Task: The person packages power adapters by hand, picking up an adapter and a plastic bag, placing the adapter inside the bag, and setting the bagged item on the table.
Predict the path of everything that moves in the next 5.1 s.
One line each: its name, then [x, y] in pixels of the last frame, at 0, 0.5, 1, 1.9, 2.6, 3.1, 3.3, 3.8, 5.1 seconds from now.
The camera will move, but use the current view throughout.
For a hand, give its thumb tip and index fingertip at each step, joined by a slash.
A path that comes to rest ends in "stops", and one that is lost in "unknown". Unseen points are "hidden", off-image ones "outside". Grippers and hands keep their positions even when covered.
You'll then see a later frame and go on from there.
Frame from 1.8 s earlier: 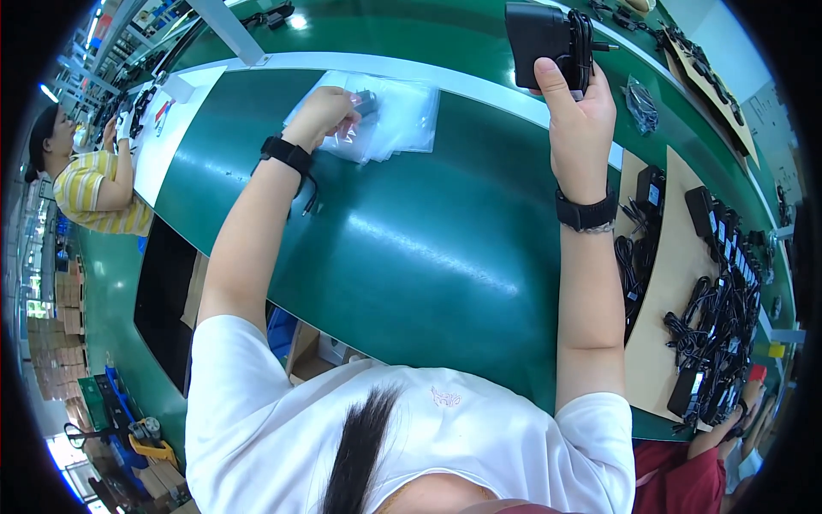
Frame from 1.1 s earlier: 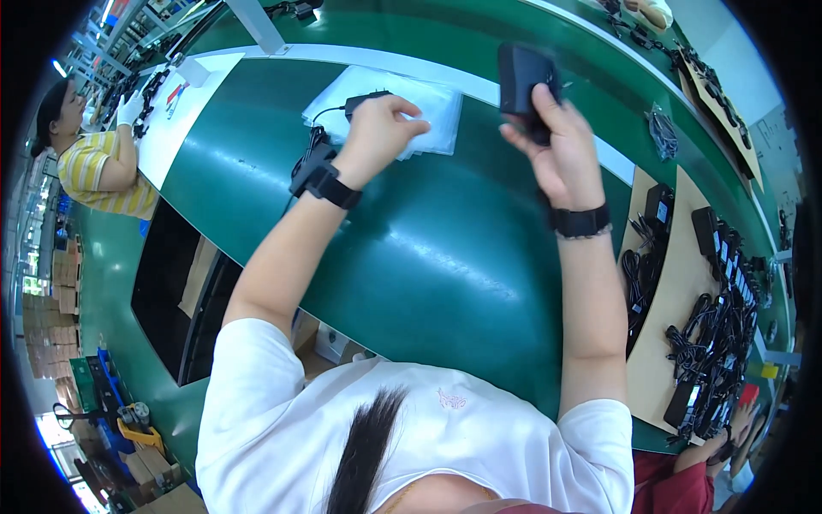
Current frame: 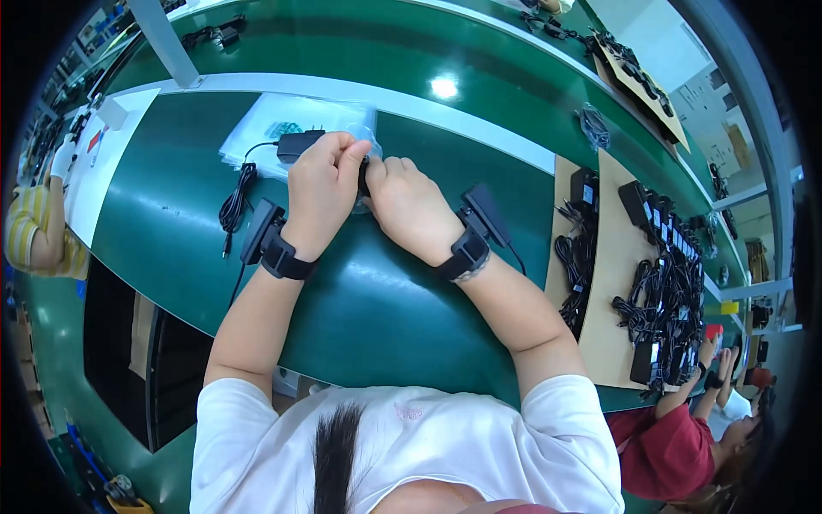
black power adapter with coiled cord: [366, 177] [377, 181] [345, 110] [362, 50] [325, 98] [305, 134] [299, 141] [288, 148] [338, 164]
clear plastic bag: [365, 148] [364, 141] [328, 74] [339, 37] [327, 98] [318, 134] [317, 143] [316, 142] [340, 149]
left hand: [361, 143]/[352, 148] [374, 160]/[364, 161] [416, 150]/[402, 146] [369, 167]/[364, 177] [335, 133]/[345, 109] [289, 122]/[308, 114] [303, 134]/[314, 126] [293, 129]/[302, 122] [323, 137]/[329, 142]
right hand: [376, 197]/[380, 174] [359, 189]/[361, 186] [370, 136]/[379, 107] [377, 53]/[375, 37] [341, 121]/[343, 94] [318, 153]/[321, 121] [321, 153]/[323, 125] [366, 129]/[360, 98] [350, 143]/[345, 146]

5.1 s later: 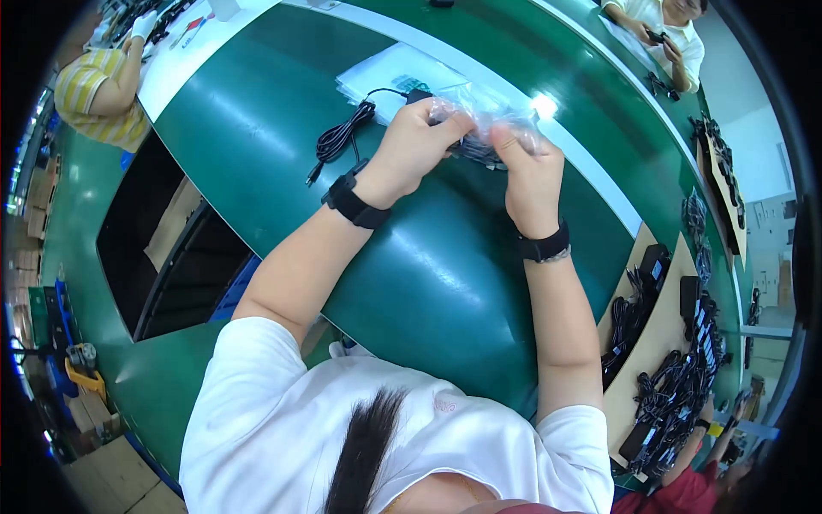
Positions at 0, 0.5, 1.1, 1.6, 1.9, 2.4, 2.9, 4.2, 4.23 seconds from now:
black power adapter with coiled cord: [473, 144] [463, 146] [469, 146] [465, 153] [589, 85] [597, 105] stops
clear plastic bag: [480, 131] [468, 132] [473, 135] [465, 146] [588, 82] [597, 103] stops
left hand: [472, 112]/[472, 119] [444, 92]/[461, 112] [457, 97]/[468, 115] [443, 102]/[437, 83] [425, 76]/[410, 48] [436, 92]/[433, 81] [433, 90]/[431, 81] [438, 96]/[435, 84] [436, 96]/[433, 84]
right hand: [494, 130]/[485, 130] [503, 122]/[479, 124] [512, 123]/[487, 125] [488, 124]/[464, 117] [589, 92]/[587, 84] [741, 458]/[745, 445] outside [670, 507]/outside [671, 508]/outside

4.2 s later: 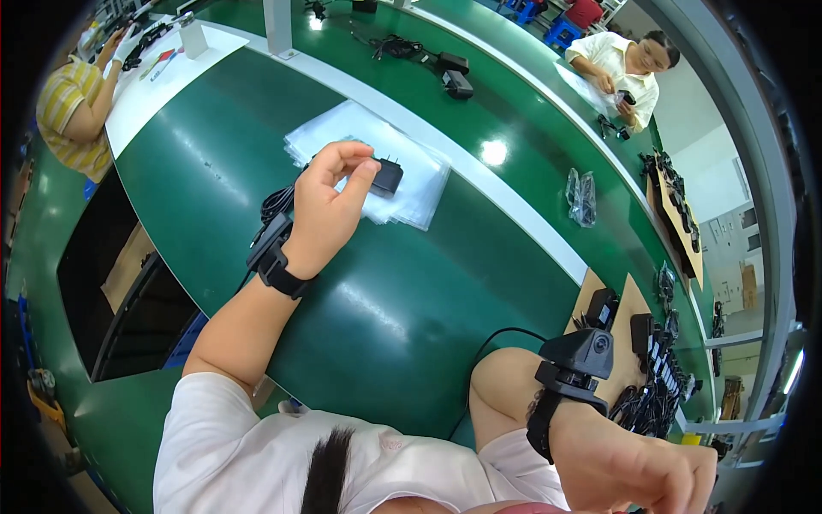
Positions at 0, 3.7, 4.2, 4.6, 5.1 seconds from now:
black power adapter with coiled cord: [457, 85] [457, 85] [457, 85] [517, 139] [547, 128]
black power adapter with coiled cord: [452, 63] [452, 63] [452, 63] [452, 63] [515, 120]

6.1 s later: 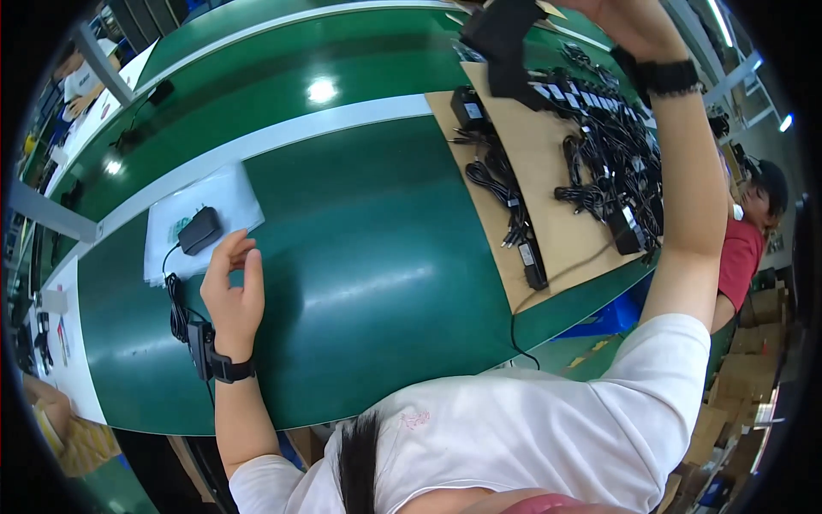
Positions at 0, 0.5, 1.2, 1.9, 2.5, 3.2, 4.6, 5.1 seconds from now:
black power adapter with coiled cord: [498, 26] [629, 240] [647, 101] [664, 87] [639, 123] [171, 60] [170, 300] [171, 305]
black power adapter with coiled cord: [514, 81] [570, 162] [577, 152] [577, 152] [585, 146] [583, 140] [557, 136] [563, 137]
left hand: [250, 254]/[242, 232] [264, 253]/[258, 233] [244, 250]/[236, 230] [549, 158]/[567, 106] [635, 109]/[649, 113] [268, 23]/[144, 22] [142, 299]/[167, 275] [142, 301]/[167, 277]
right hand: outside [619, 205]/[599, 202] [646, 97]/[662, 81] [682, 78]/[701, 61] [576, 137]/[568, 107] [564, 121]/[557, 91] [474, 238]/[481, 208] [594, 223]/[598, 217]

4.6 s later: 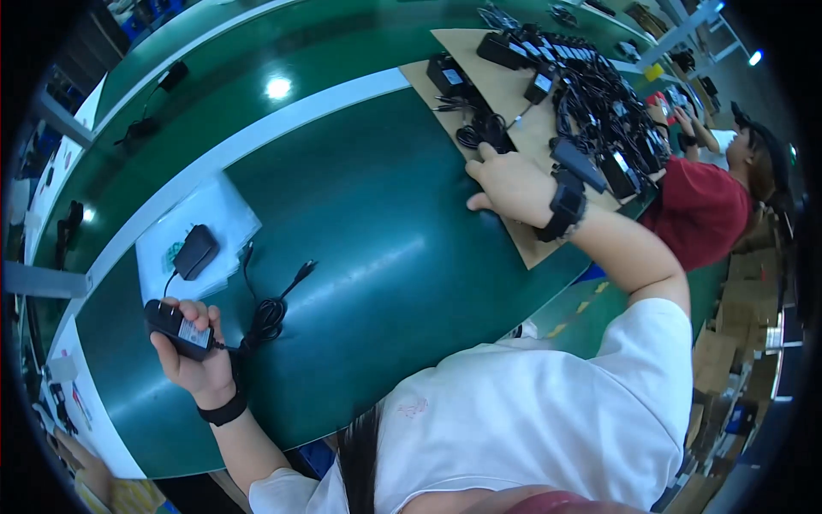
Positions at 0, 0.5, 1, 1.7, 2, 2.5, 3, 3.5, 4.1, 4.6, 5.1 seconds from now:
black power adapter with coiled cord: [180, 330] [179, 337] [188, 335] [187, 328] [127, 295] [127, 301] [206, 250] [214, 258] [224, 264] [215, 269] [191, 324]
black power adapter with coiled cord: [539, 87] [545, 88] [542, 81] [498, 47] [502, 55] stops
left hand: [153, 338]/[172, 305] [153, 340]/[172, 308] [164, 335]/[181, 307] [163, 328]/[177, 303] [92, 302]/[112, 242] [92, 319]/[97, 287] [232, 233]/[208, 227] [243, 245]/[209, 243] [259, 253]/[216, 246] [246, 255]/[222, 242] [215, 277]/[169, 293]
right hand: [475, 199]/[476, 168] [591, 166]/[593, 159] [547, 83]/[558, 65] [503, 58]/[508, 28] [261, 150]/[236, 88] [213, 212]/[186, 183] [224, 205]/[201, 194] [230, 226]/[205, 211] [246, 255]/[200, 215] [267, 289]/[199, 214] [240, 244]/[241, 252]

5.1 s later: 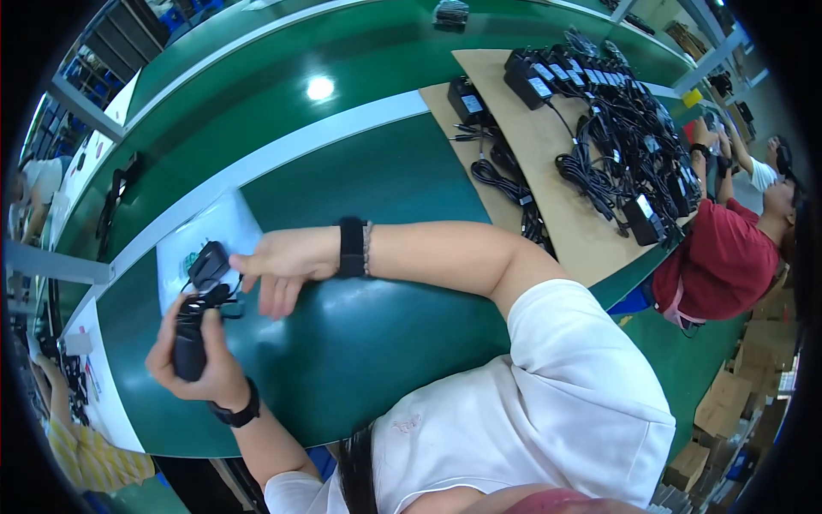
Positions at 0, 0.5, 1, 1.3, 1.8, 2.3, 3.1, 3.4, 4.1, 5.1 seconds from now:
black power adapter with coiled cord: [208, 265] [208, 265] [208, 265] [196, 273] [159, 264] [161, 307] stops
black power adapter with coiled cord: [191, 342] [208, 294] [212, 168] [260, 101] [274, 76] [286, 56] [254, 75] [228, 147] [228, 196] [281, 273]
clear plastic bag: hidden hidden hidden hidden hidden [238, 233] [204, 247] [210, 258] [248, 255] [269, 273]
left hand: [214, 304]/[171, 317] [228, 275]/[203, 275] [194, 242]/[179, 227] [249, 234]/[222, 226] [176, 261]/[158, 239] [230, 235]/[221, 242] [206, 237]/[197, 265] [199, 244]/[194, 275] [271, 245]/[245, 269] [243, 240]/[236, 253]
right hand: [241, 272]/[245, 276] [231, 283]/[220, 268] [214, 185]/[211, 157] [282, 69]/[255, 56] [260, 53]/[262, 25] [287, 44]/[283, 13] [265, 75]/[255, 68] [229, 144]/[228, 134] [230, 183]/[225, 191] [282, 260]/[273, 248]

